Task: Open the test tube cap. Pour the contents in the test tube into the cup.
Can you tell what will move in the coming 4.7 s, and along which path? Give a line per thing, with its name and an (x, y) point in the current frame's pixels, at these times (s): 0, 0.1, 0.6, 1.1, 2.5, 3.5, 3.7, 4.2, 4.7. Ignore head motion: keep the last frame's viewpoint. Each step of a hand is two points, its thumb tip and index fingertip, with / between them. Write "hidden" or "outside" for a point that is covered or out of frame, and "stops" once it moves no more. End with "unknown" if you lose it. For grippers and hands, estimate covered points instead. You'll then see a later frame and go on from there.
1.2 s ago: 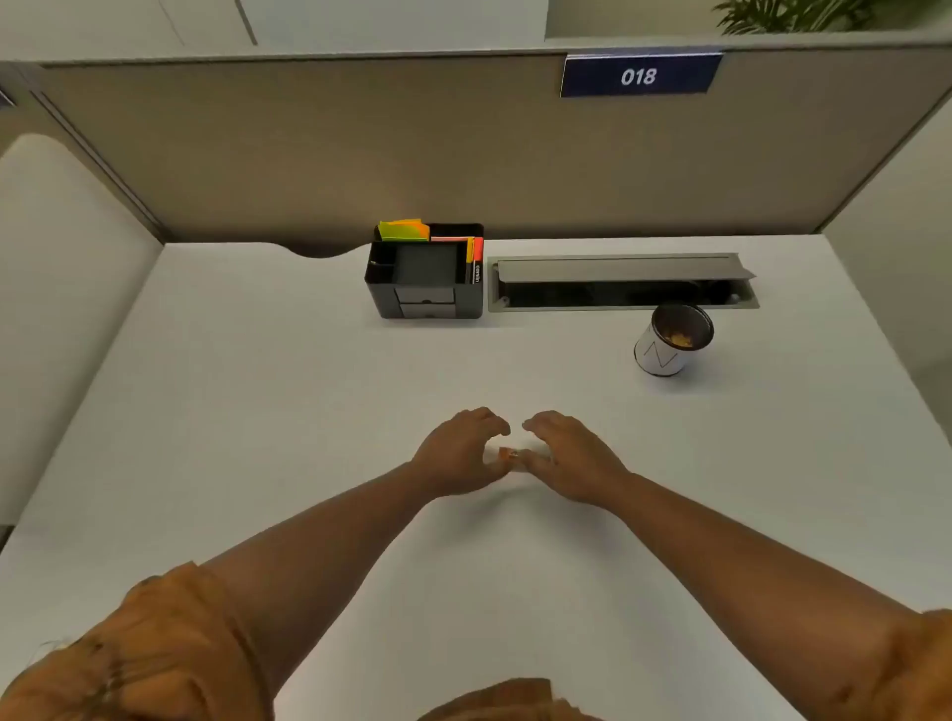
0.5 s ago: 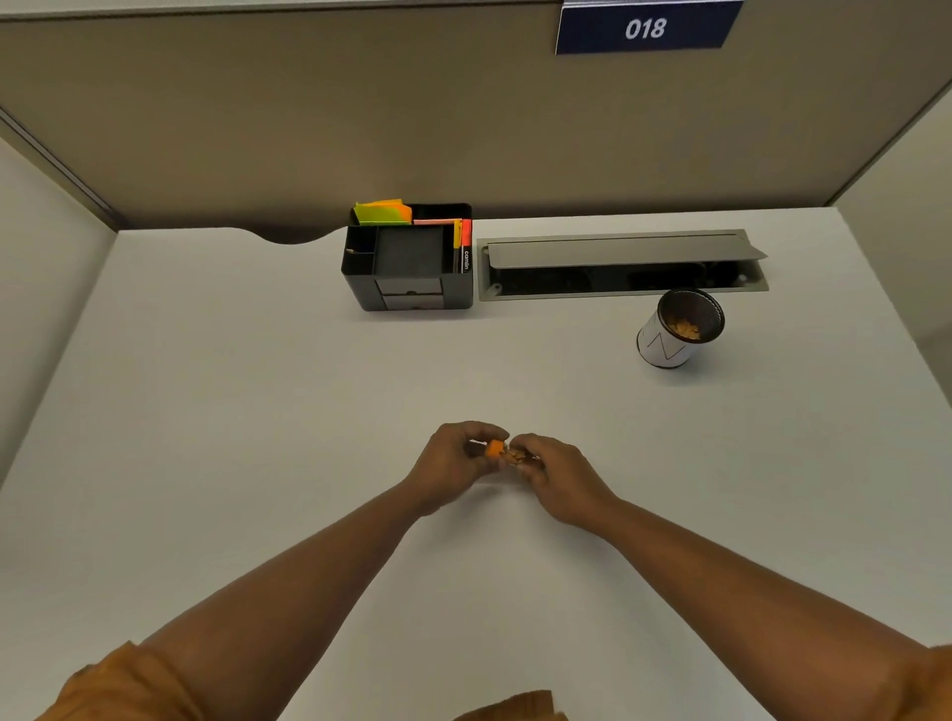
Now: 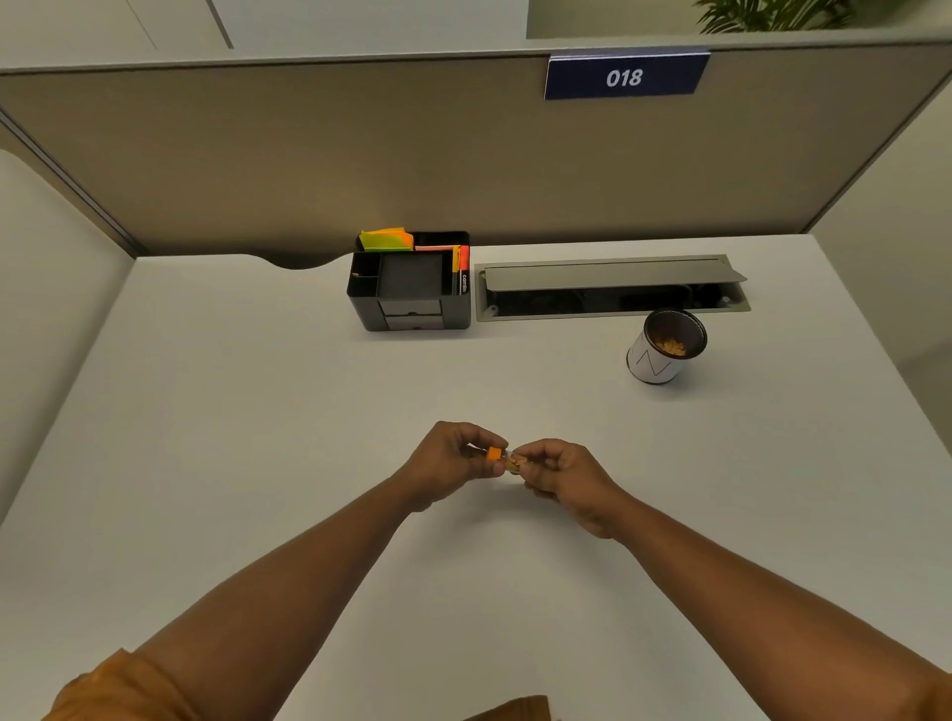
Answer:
clear test tube: (516, 462) (518, 466) (519, 465) (518, 464) (637, 361) (692, 326) (692, 320) (696, 319) (686, 353)
orange test tube cap: (494, 455) (494, 457) (498, 456) (493, 454) (525, 430) (541, 394) (542, 393) (542, 394) (525, 406)
left hand: (501, 473)/(505, 452) (501, 475)/(504, 454) (504, 473)/(508, 451) (501, 471)/(504, 450) (527, 428)/(525, 426) (552, 393)/(549, 395) stops
right hand: (520, 470)/(513, 456) (520, 472)/(513, 460) (523, 470)/(516, 457) (523, 465)/(514, 456) (642, 370)/(649, 361) (689, 328)/(719, 306) (691, 324)/(706, 308) (694, 321)/(706, 307) (688, 355)/(708, 344)

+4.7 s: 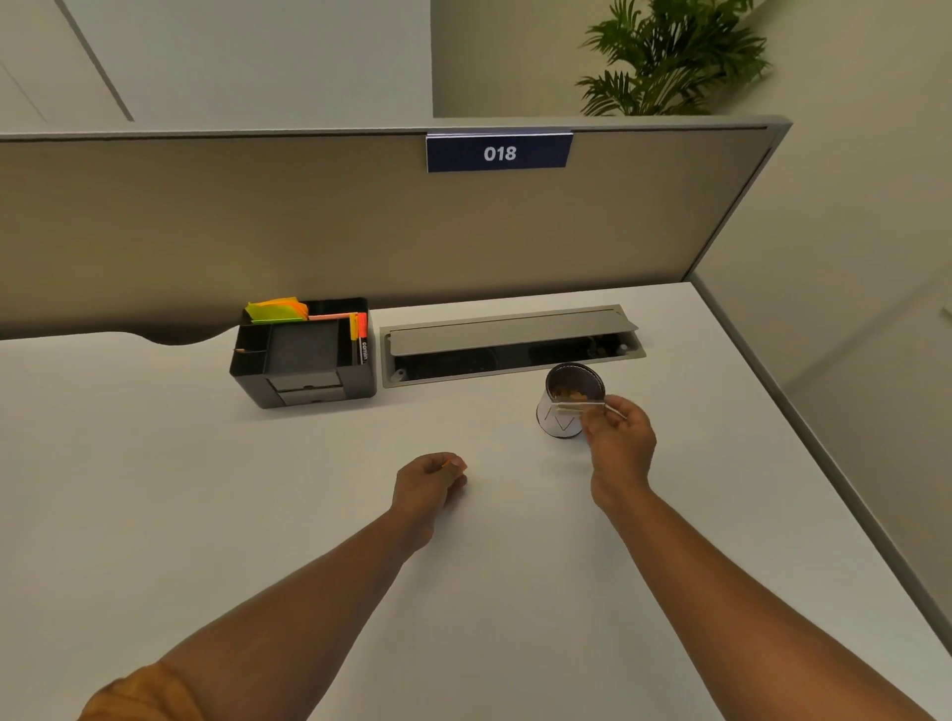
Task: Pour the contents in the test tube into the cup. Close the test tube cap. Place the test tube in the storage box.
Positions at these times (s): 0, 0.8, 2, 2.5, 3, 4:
clear test tube: (583, 410) (417, 522) (421, 520) (398, 492) (340, 381) (302, 359)
orange test tube cap: (429, 481) (375, 528) (386, 524) (370, 489) (312, 378) (275, 358)
left hand: (457, 466)/(461, 465) (374, 535)/(375, 515) (383, 531)/(387, 513) (334, 546)/(335, 518) (307, 509)/(313, 488) (309, 467)/(314, 447)
right hand: (585, 412)/(602, 400) (430, 525)/(434, 504) (429, 528)/(433, 516) (412, 507)/(416, 493) (354, 389)/(350, 378) (322, 365)/(319, 341)

